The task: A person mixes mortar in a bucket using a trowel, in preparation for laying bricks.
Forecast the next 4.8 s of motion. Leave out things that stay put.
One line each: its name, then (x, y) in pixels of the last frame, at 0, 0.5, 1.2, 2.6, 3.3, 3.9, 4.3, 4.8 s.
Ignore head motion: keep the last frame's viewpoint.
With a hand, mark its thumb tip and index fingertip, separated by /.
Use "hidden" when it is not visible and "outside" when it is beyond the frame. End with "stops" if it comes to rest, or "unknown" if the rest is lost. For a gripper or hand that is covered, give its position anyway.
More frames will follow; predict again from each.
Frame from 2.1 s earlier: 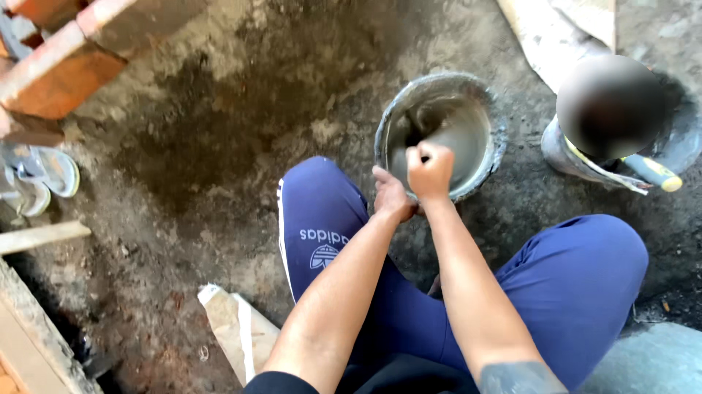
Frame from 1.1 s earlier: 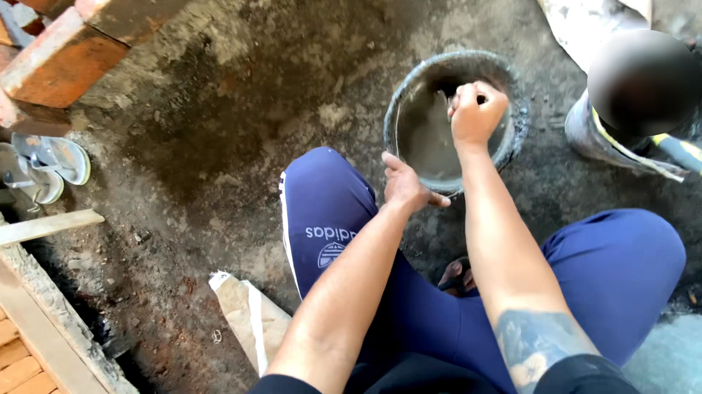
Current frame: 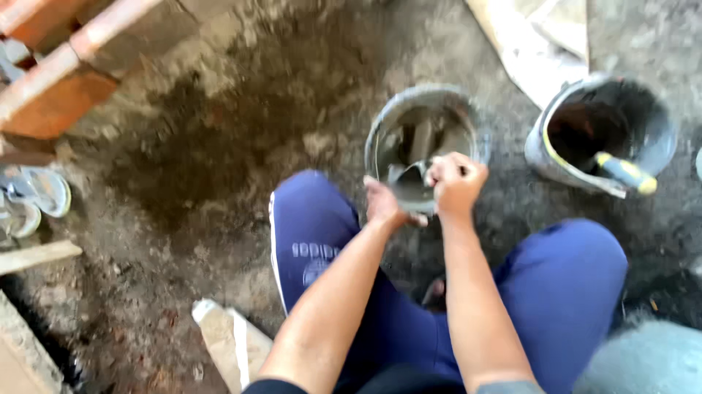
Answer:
metal mixing trowel with dark handle: (418, 172) (409, 151) (414, 117) (438, 132) (415, 167) (445, 142) (423, 97) (434, 139)
left hand: (427, 222)/(365, 181) (405, 220)/(363, 188) (428, 222)/(365, 182) (426, 223)/(364, 182) (425, 219)/(363, 178) (426, 215)/(366, 178) (424, 212)/(359, 172) (423, 210)/(359, 171)
right hand: (436, 158)/(434, 176) (404, 141)/(401, 163) (416, 103)/(410, 121) (456, 108)/(457, 131) (428, 142)/(427, 161) (449, 134)/(433, 155) (425, 69)/(419, 108) (441, 131)/(428, 154)

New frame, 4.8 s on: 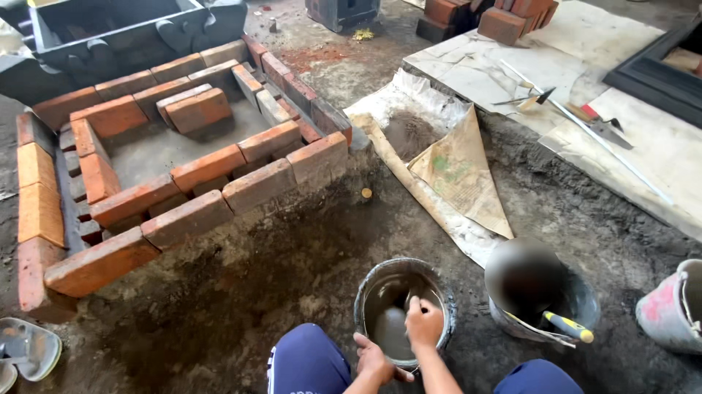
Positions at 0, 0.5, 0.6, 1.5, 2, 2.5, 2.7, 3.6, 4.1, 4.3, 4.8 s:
metal mixing trowel with dark handle: (414, 302) (400, 279) (404, 302) (401, 311) (405, 276) (402, 330) (415, 298) (407, 287) (402, 321) (405, 302) (399, 310)
left hand: (414, 376)/(351, 334) (413, 382)/(351, 339) (414, 383)/(350, 341) (412, 381)/(349, 339) (354, 338)/(363, 355) (414, 385)/(353, 340) (418, 384)/(356, 342) (418, 382)/(356, 340) (412, 376)/(353, 333) (415, 381)/(355, 339) (413, 383)/(353, 339)
right hand: (418, 296)/(410, 316) (400, 266)/(395, 288) (405, 285)/(402, 307) (400, 306)/(399, 324) (407, 258)/(408, 283) (410, 315)/(411, 334) (437, 269)/(438, 292) (416, 260)/(411, 280) (421, 309)/(412, 326) (422, 278)/(420, 301) (406, 304)/(401, 325)

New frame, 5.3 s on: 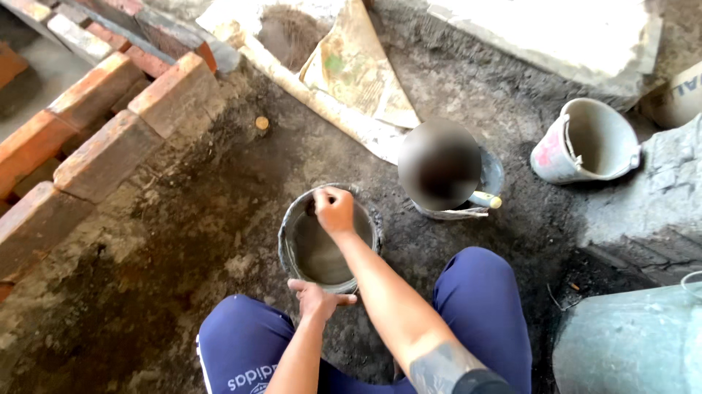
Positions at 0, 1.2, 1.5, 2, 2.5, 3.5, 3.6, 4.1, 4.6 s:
metal mixing trowel with dark handle: (320, 202) (325, 263) (308, 210) (323, 267) (327, 217) (344, 230) (344, 244) (309, 213) (328, 267)
left hand: (354, 304)/(283, 289) (351, 297)/(292, 283) (358, 299)/(287, 286) (359, 300)/(296, 286) (357, 301)/(286, 288) stops
right hand: (320, 192)/(322, 211) (328, 241)/(331, 264) (320, 192)/(326, 214) (329, 250)/(334, 270) (320, 198)/(330, 214) (346, 207)/(346, 224) (351, 218)/(347, 242) (303, 192)/(311, 209) (339, 241)/(332, 267)

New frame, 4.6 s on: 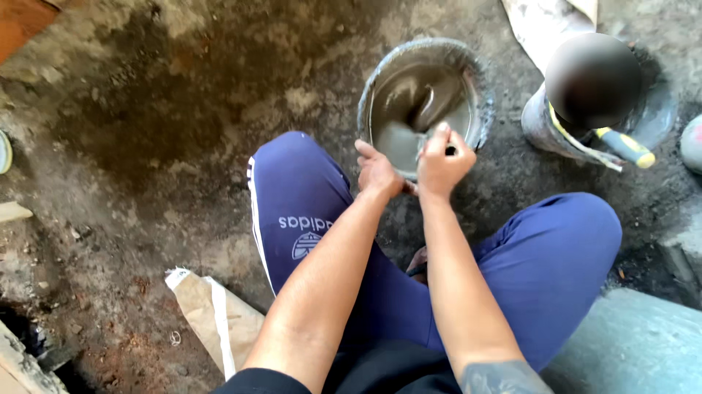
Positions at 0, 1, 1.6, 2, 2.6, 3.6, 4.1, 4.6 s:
grey bucket of wet mortar: (424, 109) (422, 113) (420, 109) (416, 118) (411, 120) (422, 120) stops
metal mixing trowel with dark handle: (419, 143) (426, 141) (450, 115) (447, 90) (427, 135) (435, 85) (439, 128) (434, 150)
left hand: (406, 185)/(354, 142) (421, 193)/(355, 146) (414, 196)/(357, 153) (415, 193)/(356, 154) (412, 189)/(355, 152) (420, 199)/(354, 154) stops
right hand: (447, 119)/(423, 146) (458, 110)/(441, 139) (452, 110)/(433, 134) (458, 64)/(443, 103) (449, 105)/(449, 134) (443, 51)/(435, 96) (460, 105)/(437, 135) (469, 115)/(456, 146)

